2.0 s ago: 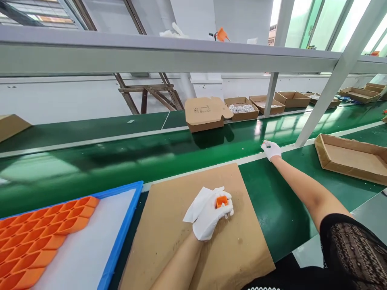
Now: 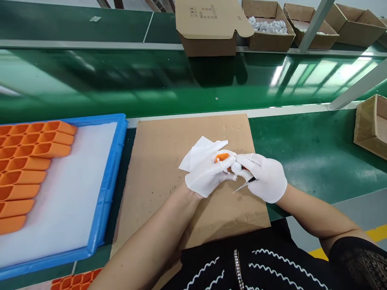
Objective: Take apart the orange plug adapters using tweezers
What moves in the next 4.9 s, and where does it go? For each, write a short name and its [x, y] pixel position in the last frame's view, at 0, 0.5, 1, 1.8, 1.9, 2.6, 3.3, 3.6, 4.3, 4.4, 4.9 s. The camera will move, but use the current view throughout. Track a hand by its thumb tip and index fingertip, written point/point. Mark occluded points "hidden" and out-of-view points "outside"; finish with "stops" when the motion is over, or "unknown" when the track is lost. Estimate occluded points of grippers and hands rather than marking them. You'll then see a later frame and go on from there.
orange plastic adapter shell: [222, 158] [215, 154] [221, 156] [225, 158] [227, 158] [230, 165] [231, 164] [232, 163] [234, 162] [233, 163] [235, 166]
orange plug with wired circuit board: [238, 168] [240, 167] [251, 152] [255, 155] [255, 160] [246, 164] [245, 163] [245, 161] [247, 161] [246, 161] [245, 164]
metal tweezers: [245, 184] [247, 170] [266, 154] [269, 160] [270, 171] [259, 180] [254, 181] [253, 184] [253, 187] [254, 191] [252, 193]
left hand: [238, 158]/[236, 163] [233, 149]/[231, 155] [231, 161]/[226, 147] [230, 167]/[230, 146] [229, 168]/[231, 147] [237, 173]/[238, 154] [240, 171]/[239, 155] [240, 169]/[240, 152] [241, 170]/[239, 153] [240, 171]/[238, 153] [243, 175]/[241, 155]
right hand: [239, 169]/[231, 161] [242, 165]/[233, 155] [246, 155]/[244, 140] [250, 158]/[247, 147] [250, 163]/[247, 149] [244, 167]/[239, 154] [249, 163]/[237, 155] [252, 166]/[236, 152] [258, 167]/[242, 151] [256, 168]/[242, 152] [254, 170]/[239, 156]

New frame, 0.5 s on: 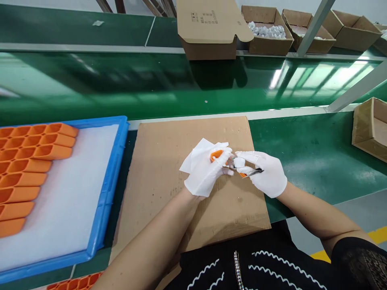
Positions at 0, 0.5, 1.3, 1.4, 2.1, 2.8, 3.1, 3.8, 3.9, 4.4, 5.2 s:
orange plastic adapter shell: [216, 155] [223, 158] [227, 160] [229, 160] [231, 167] [233, 166] [233, 165] [236, 164] stops
orange plug with wired circuit board: [241, 168] [252, 154] [256, 157] [256, 161] [247, 166] [247, 165] [247, 163] [248, 163] [247, 163] [247, 166] [249, 160]
metal tweezers: [249, 172] [267, 156] [270, 162] [271, 173] [260, 182] [255, 182] [254, 186] [255, 189] [255, 192] [254, 195] [253, 191]
left hand: [235, 151]/[232, 157] [233, 163]/[228, 149] [231, 169]/[232, 148] [231, 170]/[233, 150] [238, 175]/[239, 156] [241, 173]/[240, 157] [242, 171]/[241, 154] [242, 172]/[240, 155] [242, 173]/[240, 155] [244, 177]/[243, 157] [246, 174]/[242, 156]
right hand: [244, 167]/[234, 157] [248, 157]/[246, 143] [251, 160]/[248, 150] [252, 165]/[249, 151] [245, 169]/[240, 156] [250, 165]/[238, 157] [253, 168]/[238, 154] [259, 169]/[243, 153] [258, 169]/[244, 154] [255, 171]/[241, 158] [253, 169]/[239, 158]

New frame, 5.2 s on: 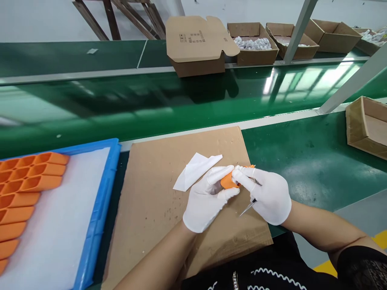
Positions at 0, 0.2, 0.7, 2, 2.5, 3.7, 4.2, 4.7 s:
orange plastic adapter shell: [229, 181] [226, 178] [226, 184] [227, 181] [225, 181] hidden hidden [217, 175]
orange plug with wired circuit board: [241, 173] [239, 174] [236, 184] hidden [249, 168] hidden [239, 175] [245, 175]
metal tweezers: [248, 207] [264, 204] [249, 218] hidden [271, 181] hidden [248, 166] [266, 188]
left hand: [240, 188]/[234, 170] [234, 186]/[227, 167] [241, 192]/[235, 177] [238, 193]/[230, 171] [227, 188]/[232, 167] unknown
right hand: [247, 182]/[231, 173] [251, 179]/[243, 160] [242, 190]/[229, 176] unknown

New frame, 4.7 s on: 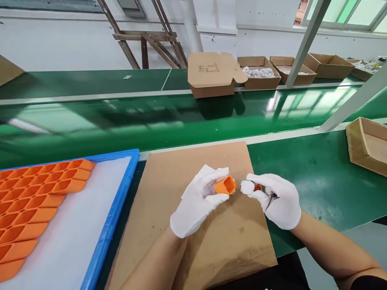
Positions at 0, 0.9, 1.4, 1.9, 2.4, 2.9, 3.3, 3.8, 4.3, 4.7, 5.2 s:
orange plastic adapter shell: [225, 186] [229, 193] [233, 193] [236, 193] [233, 190] [234, 194] [234, 191] [239, 200] [239, 197] [239, 192] [230, 185]
orange plug with wired circuit board: [252, 187] [246, 192] [246, 194] [245, 193] [244, 189] [248, 183] [244, 184] [253, 195] [248, 190] [244, 186] [242, 188]
metal tweezers: [270, 200] [264, 210] [255, 215] [250, 215] [264, 205] [253, 219] [274, 199] [266, 186] [254, 198] [261, 184] [254, 174]
left hand: [230, 192]/[230, 172] [233, 202]/[236, 185] [239, 201]/[241, 186] [245, 200]/[243, 185] [246, 201]/[240, 183] [247, 205]/[239, 186] [243, 201]/[236, 184] [248, 211]/[246, 192] [246, 200]/[241, 186] [241, 198]/[240, 184] [240, 191]/[238, 179]
right hand: [251, 188]/[247, 177] [248, 191]/[242, 181] [254, 191]/[244, 184] [252, 191]/[245, 187] [242, 197]/[242, 182] [240, 201]/[235, 189] [250, 190]/[245, 174] [246, 194]/[247, 197] [239, 200]/[242, 195] [241, 188]/[243, 189] [249, 174]/[243, 167]

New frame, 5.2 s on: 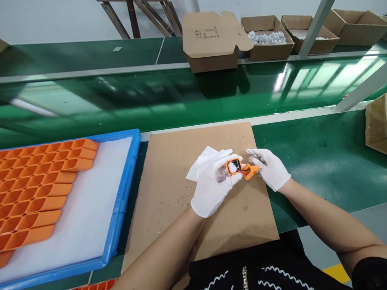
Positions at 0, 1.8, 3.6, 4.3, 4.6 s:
orange plastic adapter shell: [233, 167] [239, 168] [219, 162] [202, 104] [199, 106]
orange plug with wired circuit board: [246, 170] [253, 169] [203, 153] [208, 107] [207, 104]
metal tweezers: [258, 156] [262, 157] [247, 163] [242, 163] [254, 148]
left hand: [244, 173]/[242, 161] [242, 173]/[237, 155] [221, 152]/[223, 154] [211, 108]/[206, 106] [205, 106]/[199, 103]
right hand: [253, 156]/[247, 149] [262, 156]/[254, 154] [247, 164]/[246, 167] [243, 165]/[242, 168] [243, 148]/[246, 149]

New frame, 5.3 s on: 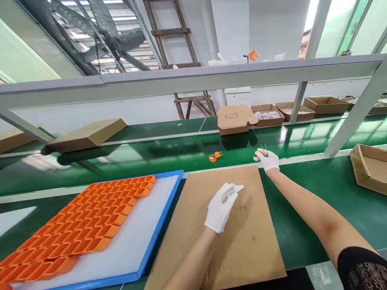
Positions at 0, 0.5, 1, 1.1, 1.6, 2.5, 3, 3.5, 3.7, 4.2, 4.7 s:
orange plug with wired circuit board: [266, 167] [250, 183] [247, 183] [247, 184] [244, 190] [246, 191] [245, 192] [245, 190] [246, 190] [246, 192] [245, 193]
metal tweezers: [263, 181] [266, 178] [264, 186] [265, 186] [262, 185] [261, 183] [259, 184] [263, 183] [267, 193] stops
left hand: [239, 192]/[235, 183] [249, 197]/[246, 185] [243, 192]/[243, 195] [243, 190]/[243, 193] [242, 187]/[253, 188] [242, 186]/[251, 197] [242, 191]/[247, 202] unknown

